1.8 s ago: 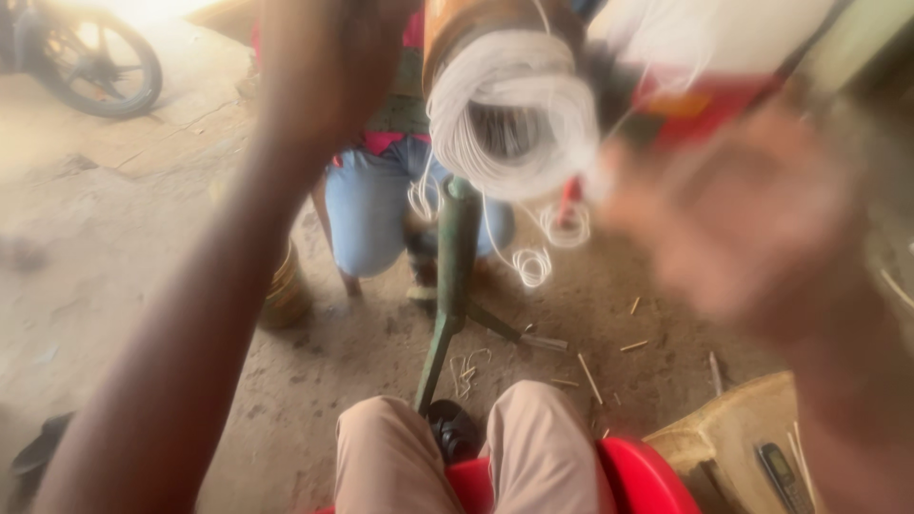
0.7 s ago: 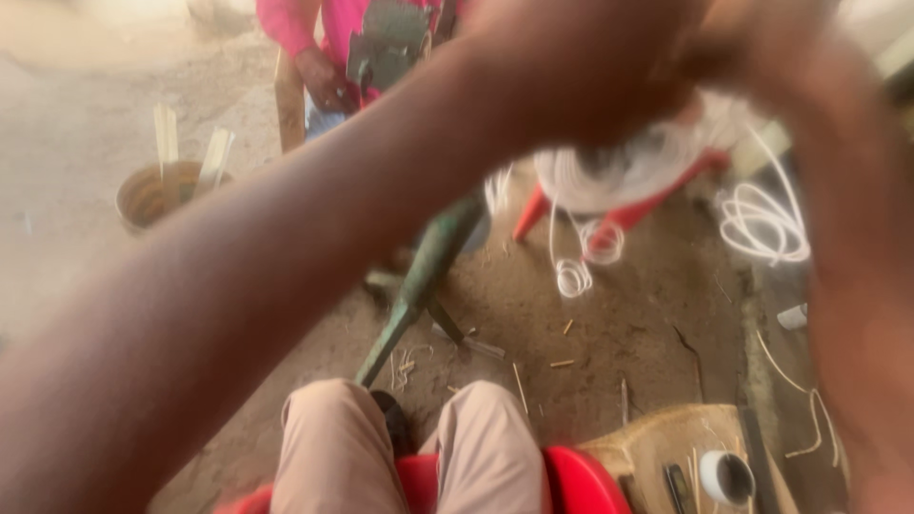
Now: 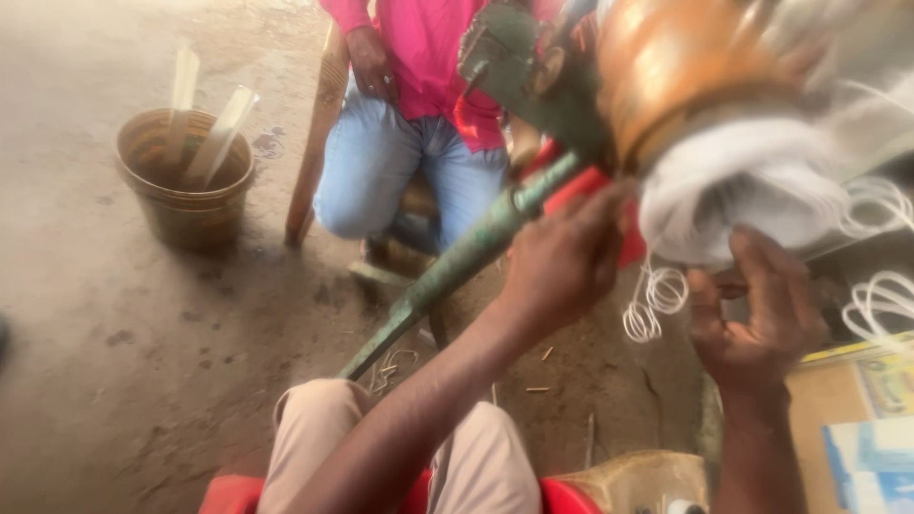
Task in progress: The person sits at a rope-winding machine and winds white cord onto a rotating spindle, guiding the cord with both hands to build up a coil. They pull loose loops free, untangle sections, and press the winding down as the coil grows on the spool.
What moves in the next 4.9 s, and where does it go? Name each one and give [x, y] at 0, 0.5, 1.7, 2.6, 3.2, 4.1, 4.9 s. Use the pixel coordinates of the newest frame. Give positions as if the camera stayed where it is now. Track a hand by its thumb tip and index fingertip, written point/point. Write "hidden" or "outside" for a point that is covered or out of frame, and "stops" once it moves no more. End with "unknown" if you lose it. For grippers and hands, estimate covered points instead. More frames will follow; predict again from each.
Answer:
orange metal cylinder wound with white cord: [707, 128] [703, 118] [634, 76] [661, 186] [644, 168] [653, 163] [625, 145]
left hand: [612, 223]/[626, 184] [645, 235]/[654, 212] [523, 122]/[555, 95] [605, 258]/[630, 215] [595, 231]/[606, 219] [606, 244]/[624, 201] [552, 220]/[550, 219]
right hand: [704, 269]/[734, 251] [672, 245]/[697, 235] [707, 250]/[745, 221] [641, 297]/[674, 243] [643, 253]/[649, 251] [631, 276]/[654, 217] [632, 214]/[650, 199]

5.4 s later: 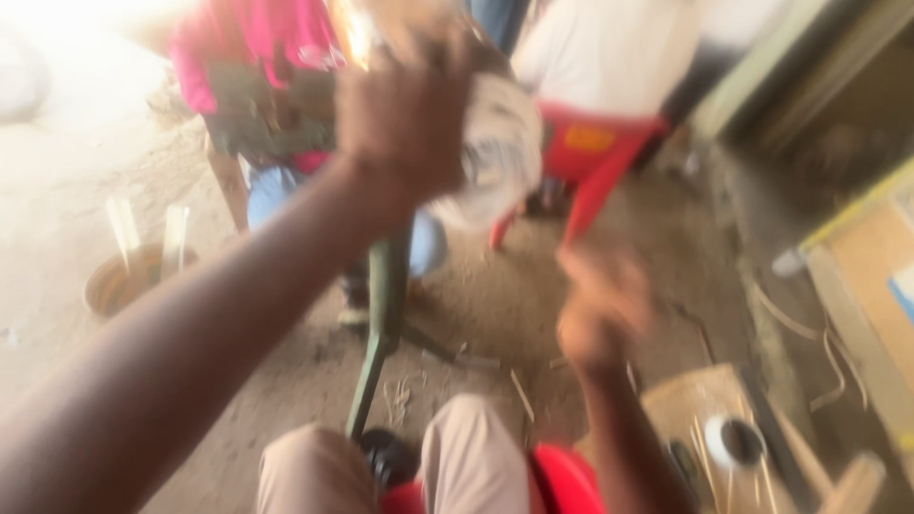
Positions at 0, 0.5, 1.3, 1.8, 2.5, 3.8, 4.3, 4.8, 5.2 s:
orange metal cylinder wound with white cord: [457, 100] [448, 78] [479, 89] [491, 88] [471, 87] [526, 117] [475, 108] [472, 137] [465, 136]
left hand: [458, 161]/[457, 36] [454, 177]/[483, 48] [477, 182]/[436, 168] [481, 207]/[457, 165] [486, 201]/[468, 170] [480, 201]/[440, 170] [486, 212]/[498, 181] [466, 231]/[463, 218] [460, 219]/[445, 217]
right hand: [561, 267]/[587, 241] [518, 283]/[593, 254] [543, 96]/[586, 70] [679, 97]/[617, 60] [528, 213]/[546, 74] [620, 76]/[638, 46] [525, 235]/[533, 181] [505, 245]/[522, 209] [492, 239]/[509, 206]

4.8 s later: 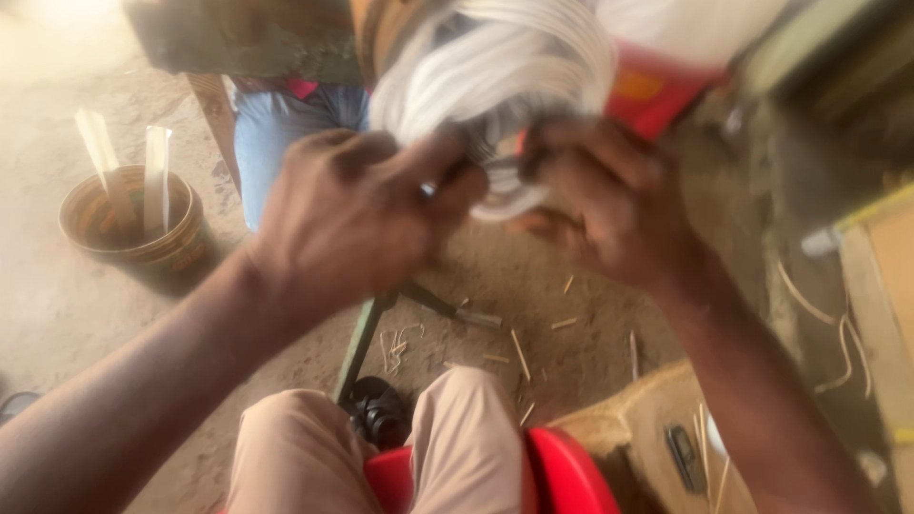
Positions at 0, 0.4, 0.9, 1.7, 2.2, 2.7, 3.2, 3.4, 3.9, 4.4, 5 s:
orange metal cylinder wound with white cord: [478, 64] [469, 61] [455, 73] [455, 56] [446, 66] [444, 38] [448, 45] [434, 24] [434, 30] [443, 23] [439, 59]
left hand: [462, 196]/[458, 179] [454, 181]/[434, 176] [439, 222]/[433, 195] [454, 203]/[426, 194] [450, 204]/[411, 208] [399, 191]/[380, 180] [424, 205]/[398, 188] [429, 216]/[399, 195] [426, 204]/[404, 195] [441, 223]/[429, 197] [440, 210]/[463, 192]
right hand: [510, 220]/[537, 171] [494, 210]/[521, 165] [470, 215]/[511, 164] [470, 229]/[493, 184] [468, 190]/[500, 170] [443, 209]/[474, 177] [457, 193]/[480, 179] [436, 222]/[472, 186] [443, 211]/[492, 209] [467, 200]/[488, 198] [467, 219]/[503, 164]

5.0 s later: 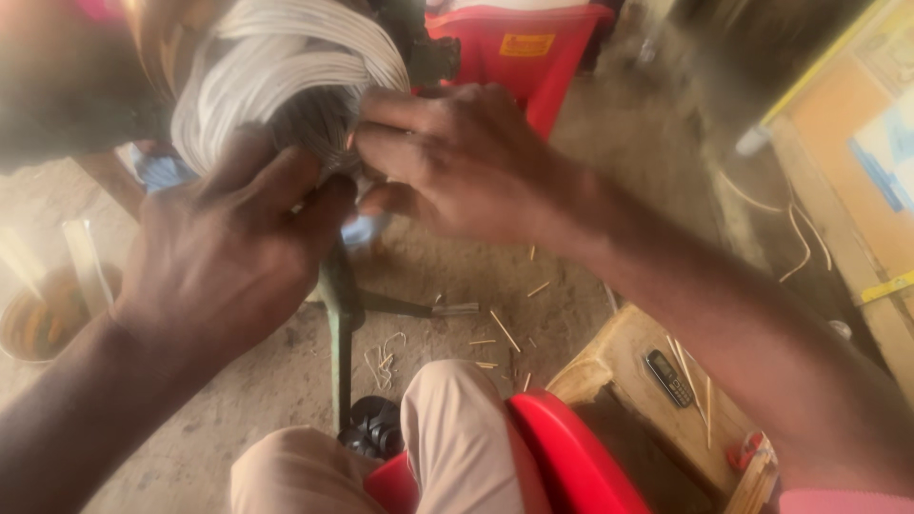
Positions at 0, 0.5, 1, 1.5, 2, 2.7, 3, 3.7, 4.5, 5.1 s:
orange metal cylinder wound with white cord: [271, 71] [282, 83] [265, 1] [267, 2] outside [258, 41] [268, 33] [274, 22] [257, 1] outside
left hand: [329, 210]/[345, 188] [347, 187]/[327, 193] [376, 119]/outside [352, 96]/outside [343, 73]/outside [288, 206]/[284, 140] [283, 216]/[292, 154] [304, 172]/[169, 48] [258, 97]/outside [247, 67]/[210, 14]
right hand: [355, 211]/[373, 151] [371, 176]/[383, 165] [511, 164]/[522, 107] [353, 188]/[370, 132] [392, 245]/[403, 178] [356, 207]/[360, 163] [349, 210]/[370, 149] [421, 108]/[449, 7] [354, 101]/outside [319, 73]/[352, 24]

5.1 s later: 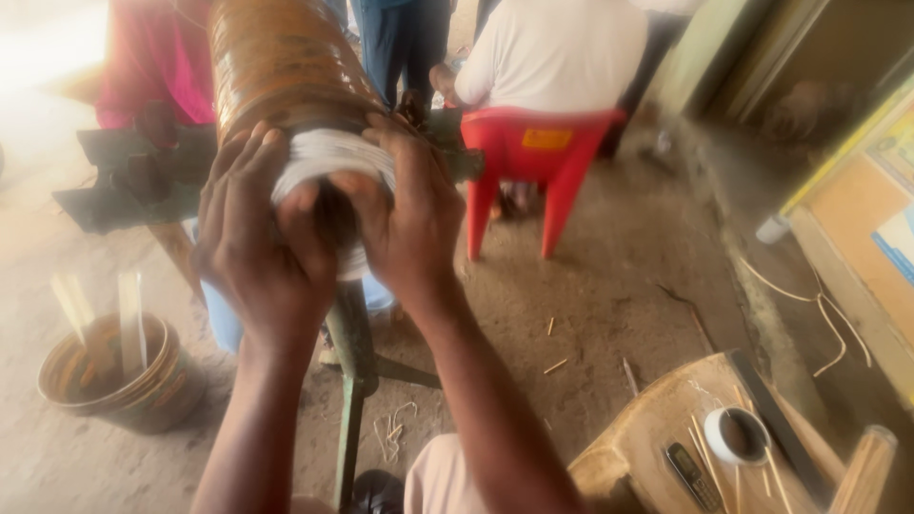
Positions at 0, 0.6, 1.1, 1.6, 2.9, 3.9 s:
orange metal cylinder wound with white cord: [311, 128] [303, 159] [333, 143] [305, 101] [253, 158] [329, 170]
left hand: [296, 176]/[275, 137] [247, 274]/[195, 205] [321, 291]/[289, 218] [132, 135]/[84, 87] [270, 251]/[277, 201] [269, 206]/[230, 100]
right hand: [347, 178]/[377, 140] [481, 199]/[465, 175] [452, 193]/[455, 158] [482, 105]/[484, 100] [409, 264]/[417, 236] [309, 320]/[315, 302]

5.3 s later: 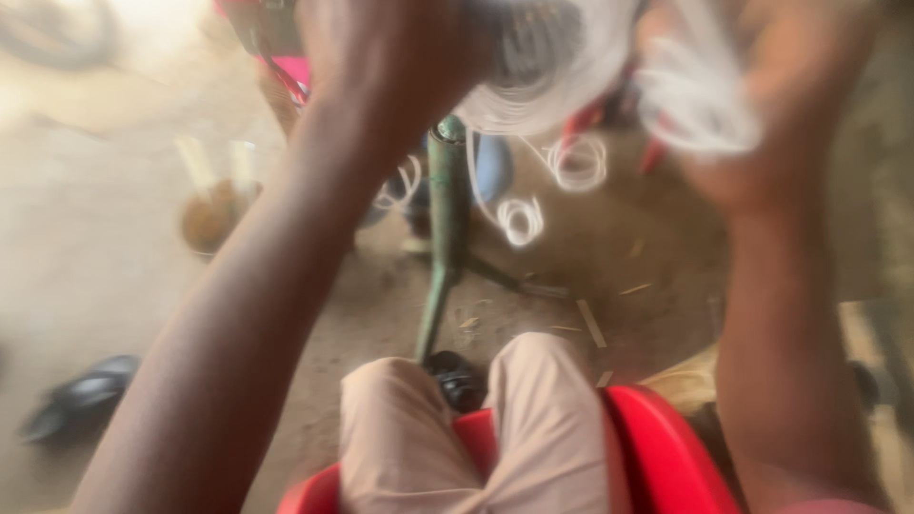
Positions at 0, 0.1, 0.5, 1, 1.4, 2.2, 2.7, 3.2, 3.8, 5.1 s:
orange metal cylinder wound with white cord: [536, 36] [559, 34] outside outside outside outside outside outside outside hidden
small looped bundle of white cord: [695, 103] [769, 93] [848, 140] outside [775, 192] [553, 164] [604, 141] [661, 97] hidden hidden
right hand: [673, 56]/[700, 25] [706, 18]/outside outside outside [702, 22]/outside outside outside outside outside [679, 73]/[693, 54]

